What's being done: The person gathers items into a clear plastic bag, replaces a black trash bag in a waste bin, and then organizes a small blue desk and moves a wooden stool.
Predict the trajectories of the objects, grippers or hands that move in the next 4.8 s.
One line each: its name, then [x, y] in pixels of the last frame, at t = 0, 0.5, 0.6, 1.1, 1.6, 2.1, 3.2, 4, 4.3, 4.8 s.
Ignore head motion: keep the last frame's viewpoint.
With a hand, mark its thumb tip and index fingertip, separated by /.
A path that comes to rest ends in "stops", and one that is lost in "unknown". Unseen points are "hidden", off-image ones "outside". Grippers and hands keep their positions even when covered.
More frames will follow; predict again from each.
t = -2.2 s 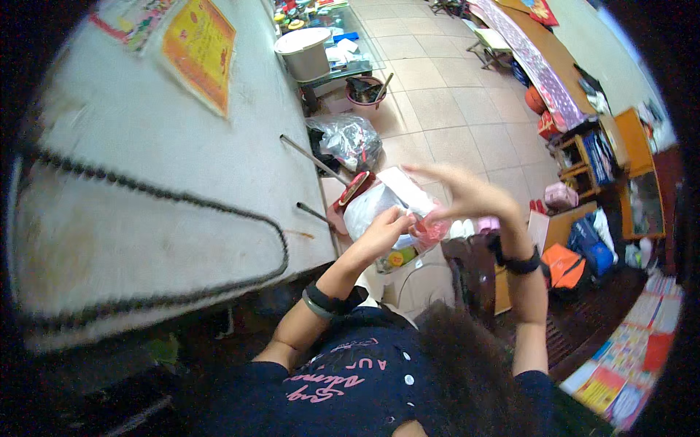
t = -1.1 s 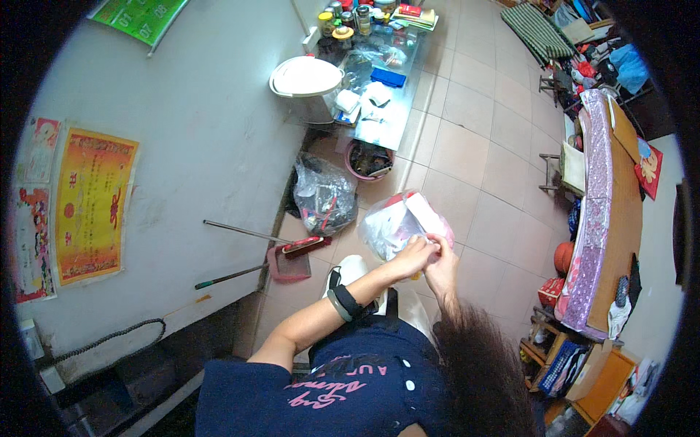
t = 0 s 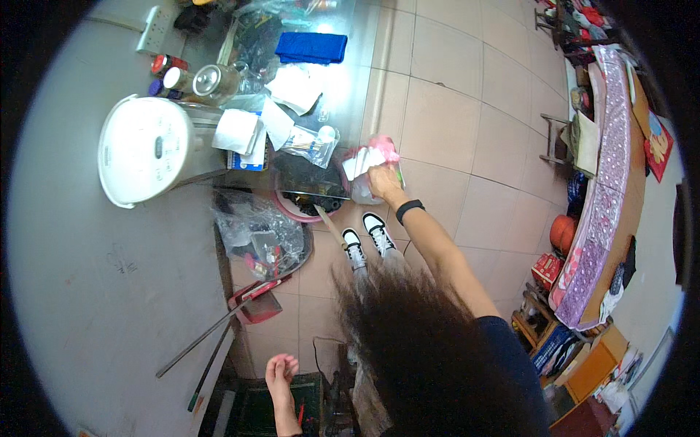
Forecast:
large clear plastic bag of rubbish: [262, 235] [262, 235] [262, 235] [262, 235] [262, 235] [259, 241] [287, 275] [279, 271] [286, 261] [282, 271]
left hand: [280, 358]/[285, 357] [309, 359]/[315, 356] [308, 357]/[314, 354] [301, 365]/[309, 366] [305, 377]/[322, 381] [308, 385]/[308, 378] [298, 323]/[293, 322] [273, 314]/[258, 312] [302, 298]/[278, 292] [252, 321]/[257, 317]
right hand: [371, 180]/[372, 178] [372, 170]/[364, 160] [376, 169]/[366, 158] [411, 184]/[407, 189] [349, 289]/[350, 284] [221, 221]/[220, 188] [311, 281]/[315, 275] [314, 322]/[308, 317] [317, 321]/[307, 316] [269, 308]/[262, 303]

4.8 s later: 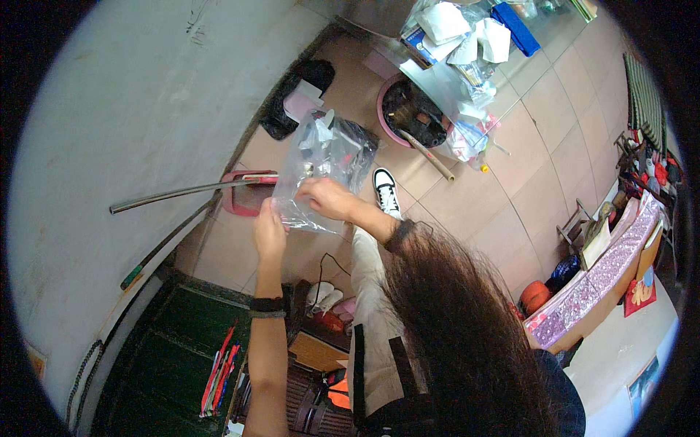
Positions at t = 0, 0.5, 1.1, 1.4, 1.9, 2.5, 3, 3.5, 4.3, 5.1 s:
large clear plastic bag of rubbish: [325, 169] [317, 149] [317, 164] [333, 161] [338, 146] [348, 134] [348, 134] hidden hidden hidden
left hand: [275, 203]/[279, 202] [238, 215]/[237, 195] [280, 180]/[268, 167] [294, 221]/[284, 172] [310, 221]/[299, 164] [245, 325]/[245, 314] [204, 429]/[217, 426] [153, 420]/[161, 421] [104, 334]/[103, 337] [108, 354]/[108, 350]
right hand: [308, 198]/[301, 188] [367, 91]/[365, 85] [388, 179]/[390, 176] [412, 136]/[417, 125] [403, 122]/[382, 116] [396, 209]/[391, 198] [224, 392]/[247, 389] [146, 389]/[149, 385] [76, 306]/[76, 303] [92, 332]/[91, 327]

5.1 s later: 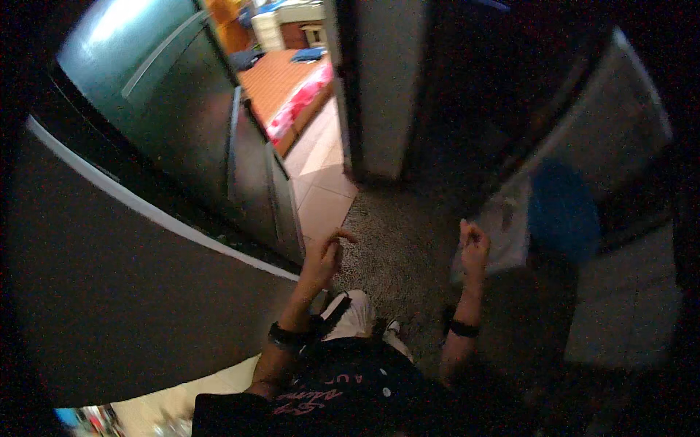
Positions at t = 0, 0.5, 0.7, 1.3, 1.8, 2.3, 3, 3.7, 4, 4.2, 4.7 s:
white printed bag stuffed with paper trash: hidden hidden hidden [352, 101] [352, 101] [352, 101] [359, 109] [355, 109] [354, 110] [346, 107] [323, 79]
left hand: [350, 247]/[362, 249] [306, 141]/[313, 144] [313, 97]/[317, 100] [280, 48]/[284, 47] [254, 67]/[258, 65] [321, 88]/[322, 90] [350, 111]/[347, 113] [341, 112]/[340, 115] [337, 117]/[337, 120] [329, 114]/[329, 117] [308, 91]/[307, 99]
right hand: [472, 235]/[472, 249] [354, 119]/[358, 122] [327, 93]/[329, 93] [292, 72]/[289, 74] [323, 83]/[322, 83] [368, 119]/[371, 123] [372, 122]/[374, 126] [366, 123]/[371, 124] [366, 121]/[370, 122] [362, 120]/[367, 120] [337, 84]/[341, 81]

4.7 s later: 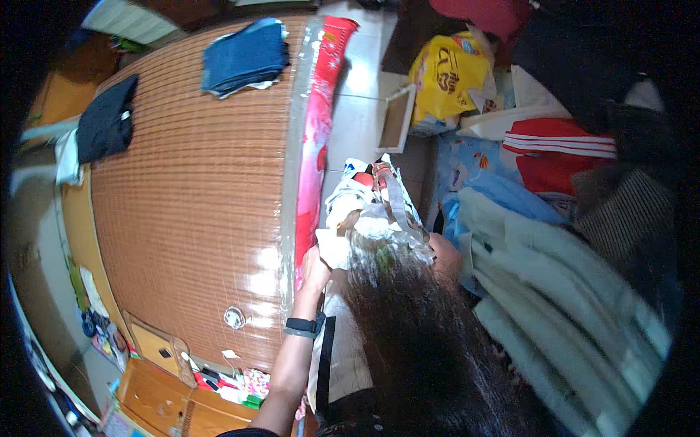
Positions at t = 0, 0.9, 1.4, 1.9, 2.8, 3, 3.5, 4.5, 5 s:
white printed bag stuffed with paper trash: [372, 219] [367, 382] [387, 404] outside outside outside outside outside outside
left hand: [336, 244]/[334, 249] [325, 371]/[326, 365] [349, 389]/[343, 382] [366, 435]/[361, 427] outside outside outside outside outside
right hand: [420, 251]/[427, 236] [424, 379]/[426, 374] [434, 405]/[441, 403] outside outside outside outside outside outside

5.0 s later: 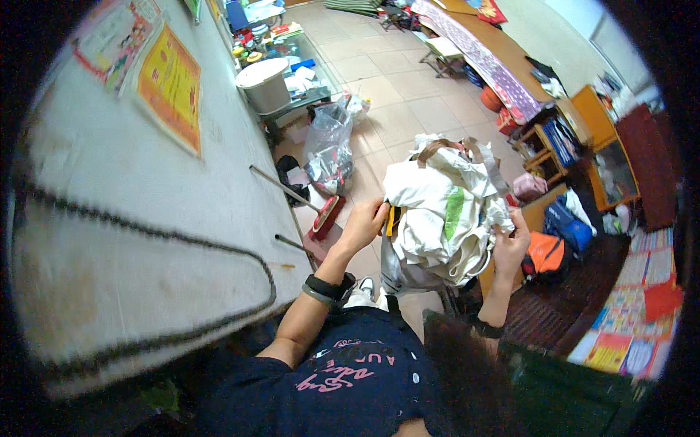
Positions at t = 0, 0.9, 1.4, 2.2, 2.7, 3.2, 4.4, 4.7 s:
white printed bag stuffed with paper trash: [443, 213] [383, 251] [371, 264] [371, 262] [363, 267] [356, 276] [333, 264] [331, 266]
left hand: [387, 204]/[388, 210] [344, 268]/[343, 267] [351, 281]/[351, 281] [363, 278]/[365, 281] [370, 283]/[371, 281] [368, 285]/[367, 281] [338, 294]/[338, 293] [327, 317]/[326, 316]
right hand: [497, 223]/[505, 212] [430, 235]/[428, 228] [398, 248]/[403, 246] [392, 248]/[389, 236] [383, 287]/[373, 257] [373, 283]/[365, 263] [348, 259]/[337, 250] [344, 260]/[333, 251]

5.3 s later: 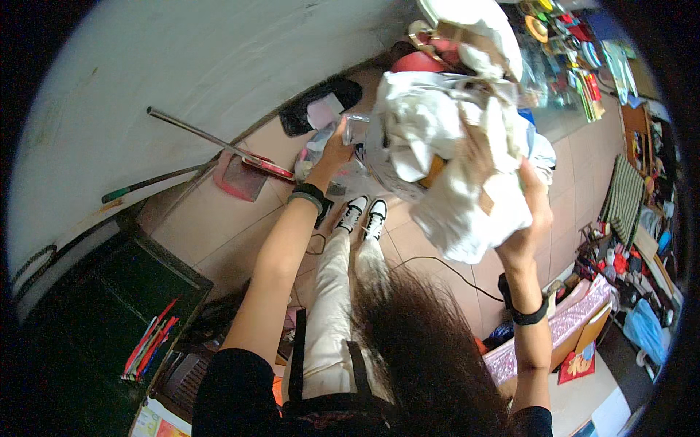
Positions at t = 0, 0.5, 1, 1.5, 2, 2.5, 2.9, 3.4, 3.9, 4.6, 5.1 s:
large clear plastic bag of rubbish: [334, 158] [309, 167] hidden hidden hidden [287, 133] [312, 98] [357, 108] [392, 121] [393, 132] [412, 121]
white printed bag stuffed with paper trash: [454, 147] [358, 149] [329, 168] [275, 182] [294, 175] [303, 179] [315, 177] [323, 172] stops
left hand: [355, 146]/[350, 119] [302, 144]/[308, 131] [275, 172]/[287, 166] [229, 203]/[240, 194] [234, 179]/[246, 173] [263, 198]/[263, 189] [276, 149]/[285, 144] [300, 146]/[317, 136] [343, 139]/[352, 140] [334, 145]/[342, 144] [339, 144]/[340, 141]
right hand: [486, 186]/[514, 156] [382, 168]/[380, 146] [355, 177]/[343, 169] [296, 190]/[286, 182] [317, 181]/[309, 176] [321, 194]/[315, 188] [329, 209]/[320, 197] [331, 210]/[322, 196] [325, 209]/[323, 200] [318, 211]/[315, 186] [328, 232]/[327, 190]

